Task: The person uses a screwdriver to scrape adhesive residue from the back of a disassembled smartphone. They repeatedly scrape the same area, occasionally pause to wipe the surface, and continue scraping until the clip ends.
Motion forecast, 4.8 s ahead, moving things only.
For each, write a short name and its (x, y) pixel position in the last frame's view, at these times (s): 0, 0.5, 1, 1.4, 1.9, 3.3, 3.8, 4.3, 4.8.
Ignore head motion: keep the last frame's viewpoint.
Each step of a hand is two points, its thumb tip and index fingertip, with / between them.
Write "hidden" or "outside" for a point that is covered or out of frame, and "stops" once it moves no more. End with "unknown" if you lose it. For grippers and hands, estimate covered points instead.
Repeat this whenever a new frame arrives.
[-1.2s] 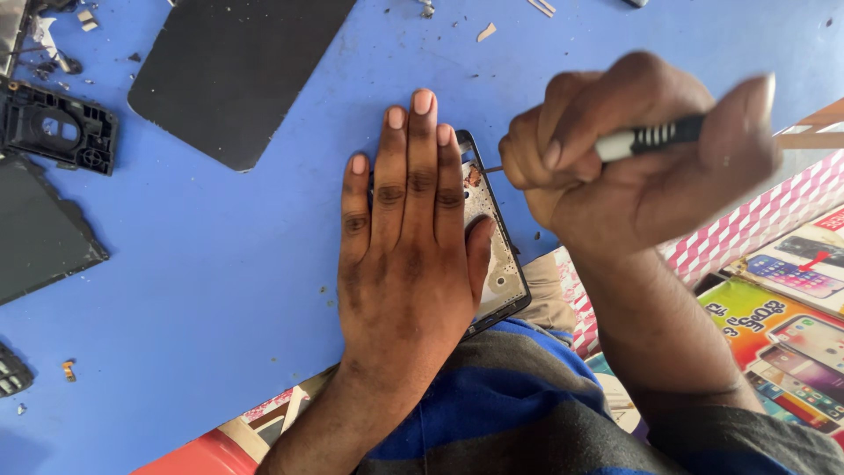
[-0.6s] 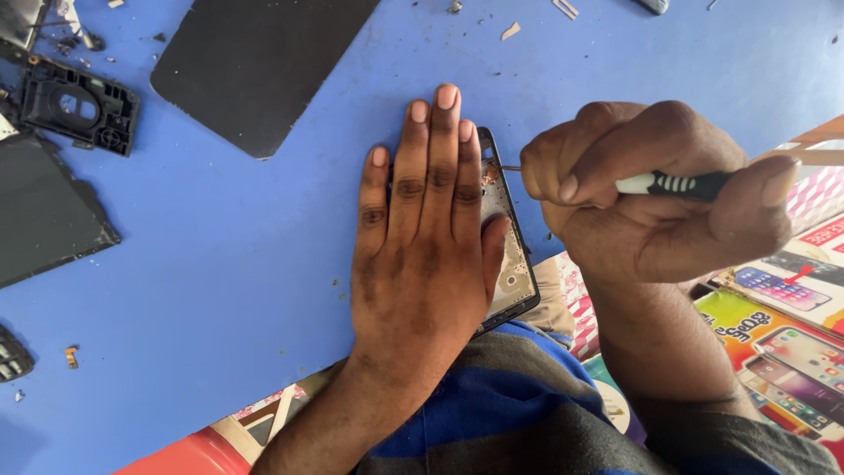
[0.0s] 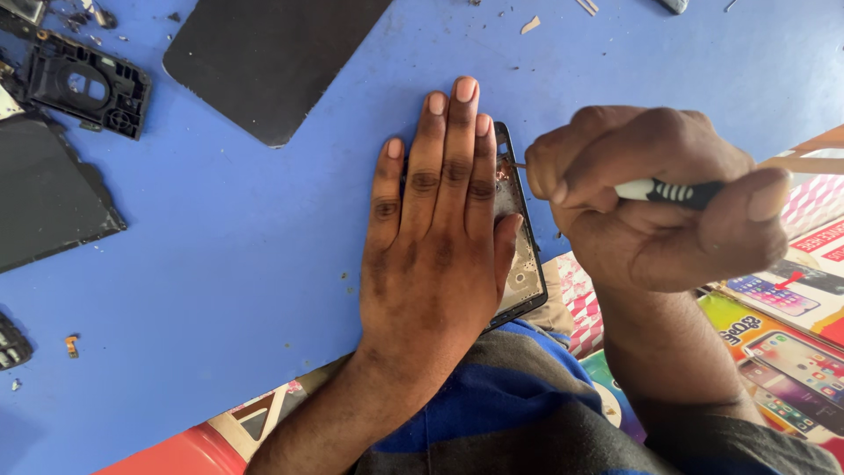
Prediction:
black and white screwdriver: (630, 189) (632, 70) (626, 73) (663, 150) (652, 166) (655, 143) (622, 256) (597, 278) (619, 242)
disassembled smartphone frame: (477, 231) (479, 230) (480, 228) (482, 227) (481, 228) (481, 229) (469, 237) (443, 256) (440, 251)
left hand: (513, 212)/(474, 120) (512, 210)/(476, 125) (513, 208)/(475, 122) (512, 211)/(473, 126) (515, 211)/(477, 128) (510, 216)/(472, 124) (521, 231)/(491, 126) (486, 262)/(451, 154) (503, 259)/(463, 159)
right hand: (794, 168)/(598, 196) outside/(612, 92) (733, 5)/(609, 92) outside/(635, 157) outside/(621, 175) outside/(635, 134) (590, 255)/(579, 222) (601, 309)/(563, 247) (629, 285)/(571, 237)

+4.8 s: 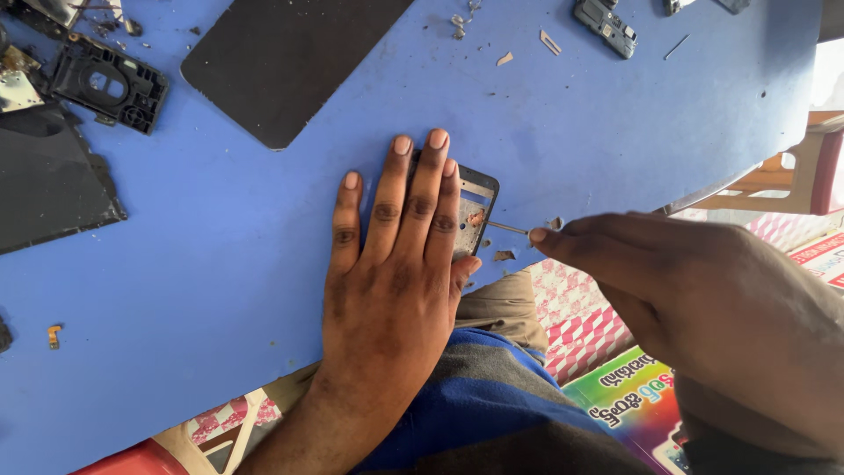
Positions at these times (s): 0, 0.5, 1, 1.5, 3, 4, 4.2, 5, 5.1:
black and white screwdriver: (580, 245) (562, 248) (562, 253) (560, 253) (534, 275) (549, 266) (537, 276) (514, 276) (517, 276)
right hand: (591, 285)/(539, 241) (578, 280)/(525, 221) (548, 263)/(526, 229) (545, 264)/(526, 229) (533, 286)/(514, 244) (540, 293)/(521, 244) (551, 318)/(517, 246) (505, 292)/(491, 240) (512, 291)/(495, 242)

